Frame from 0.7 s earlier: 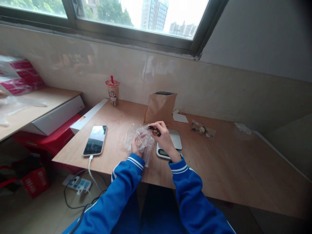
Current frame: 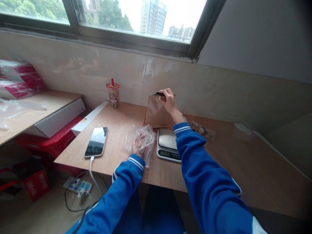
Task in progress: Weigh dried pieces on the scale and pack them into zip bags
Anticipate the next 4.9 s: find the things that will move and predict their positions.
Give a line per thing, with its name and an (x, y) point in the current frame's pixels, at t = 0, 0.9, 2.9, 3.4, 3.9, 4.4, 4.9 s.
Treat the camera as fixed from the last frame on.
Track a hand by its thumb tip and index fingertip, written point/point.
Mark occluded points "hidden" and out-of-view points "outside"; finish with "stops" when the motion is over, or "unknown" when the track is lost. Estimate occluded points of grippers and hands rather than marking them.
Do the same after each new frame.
clear zip bag: (145, 139) (144, 139) (143, 140) (142, 139) (144, 139) (164, 139) (150, 135)
handful of dark dried pieces: (161, 96) (160, 108) hidden hidden hidden hidden hidden
left hand: (139, 135)/(144, 132) (138, 136)/(143, 133) (139, 134)/(142, 133) (139, 136)/(141, 133) (139, 134)/(143, 133) (158, 134)/(157, 134) (144, 131)/(139, 131)
right hand: (161, 98)/(158, 93) (156, 114)/(164, 116) (147, 121)/(149, 116) (164, 94)/(162, 93) (169, 97)/(165, 92) (174, 125)/(167, 127) (167, 150)/(163, 149)

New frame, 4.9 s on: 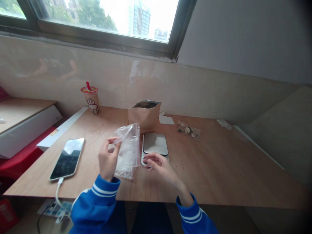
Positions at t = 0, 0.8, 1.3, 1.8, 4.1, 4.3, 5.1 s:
clear zip bag: (128, 144) (127, 154) (115, 150) stops
clear zip bag with white label: (189, 131) (188, 133) (163, 174) (150, 174) (127, 150) (128, 147) (132, 142)
handful of pale dried slices: (188, 131) (188, 134) (164, 169) (153, 161) (129, 152) (133, 140) (154, 82)
left hand: (121, 141)/(118, 140) (130, 154)/(132, 148) (138, 158)/(142, 156) (143, 165)/(146, 172) (124, 140)/(124, 138) unknown
right hand: (148, 160)/(146, 158) (191, 137)/(189, 135) (172, 168)/(169, 166) (144, 179)/(146, 178) (130, 158)/(125, 148) (134, 149)/(131, 131) (145, 89)/(155, 75)

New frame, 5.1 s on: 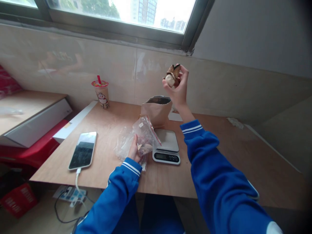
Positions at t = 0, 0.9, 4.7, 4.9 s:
clear zip bag with white label: (146, 137) (146, 138) (151, 142) (161, 143)
handful of pale dried slices: (173, 76) (162, 100) hidden hidden
left hand: (137, 134)/(144, 136) (137, 135)/(143, 135) (141, 136)/(145, 134) (148, 136)/(151, 137)
right hand: (162, 83)/(173, 68) (159, 98)/(154, 98) (159, 123)/(161, 122) (166, 125)/(166, 129)

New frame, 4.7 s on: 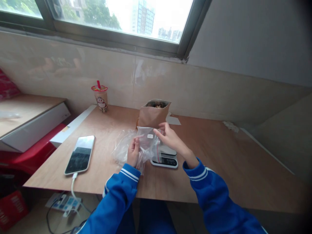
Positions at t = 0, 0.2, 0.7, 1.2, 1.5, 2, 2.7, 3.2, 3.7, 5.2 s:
clear zip bag with white label: (148, 145) (158, 147) (150, 155) (139, 153) (136, 146) stops
left hand: (139, 139)/(143, 138) (146, 140)/(148, 141) (135, 139)/(138, 137) (137, 146)/(137, 135) (141, 153)/(139, 142) (140, 132)/(139, 126) (167, 104)/(165, 101) (164, 115)/(164, 116) (161, 115)/(160, 115) (163, 138)/(162, 137)
right hand: (157, 127)/(158, 126) (163, 128)/(164, 132) (152, 160)/(153, 154) (185, 159)/(179, 158) (198, 156)/(194, 155) (198, 157)/(193, 156) (198, 157)/(192, 156) (198, 158)/(192, 156) (198, 158)/(192, 156) (175, 139)/(178, 134)

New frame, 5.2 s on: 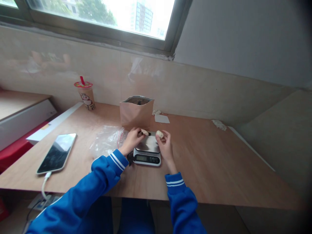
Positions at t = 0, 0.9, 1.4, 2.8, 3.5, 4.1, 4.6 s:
round pale dried slice: (159, 135) (154, 138) stops
bunch of brown dried slices: (144, 133) (132, 144) (135, 143) (145, 143) stops
left hand: (145, 135)/(146, 134) (132, 166)/(132, 153) (136, 146)/(138, 143) (142, 144)/(146, 141) (138, 135)/(141, 135) (124, 144)/(122, 138) (123, 127)/(124, 123)
right hand: (157, 136)/(161, 132) (173, 150)/(172, 148) stops

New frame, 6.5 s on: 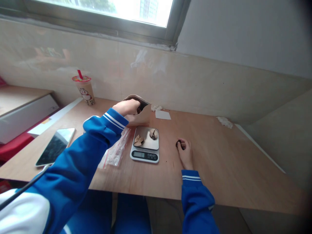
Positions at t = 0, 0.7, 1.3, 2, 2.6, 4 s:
long tan dried slice: hidden (150, 102) (143, 133) (142, 130) (142, 133) (142, 133)
left hand: (137, 112)/(139, 111) (147, 108)/(144, 97) (146, 130)/(146, 127) (141, 138)/(143, 138) (114, 142)/(117, 143) (115, 127)/(119, 125)

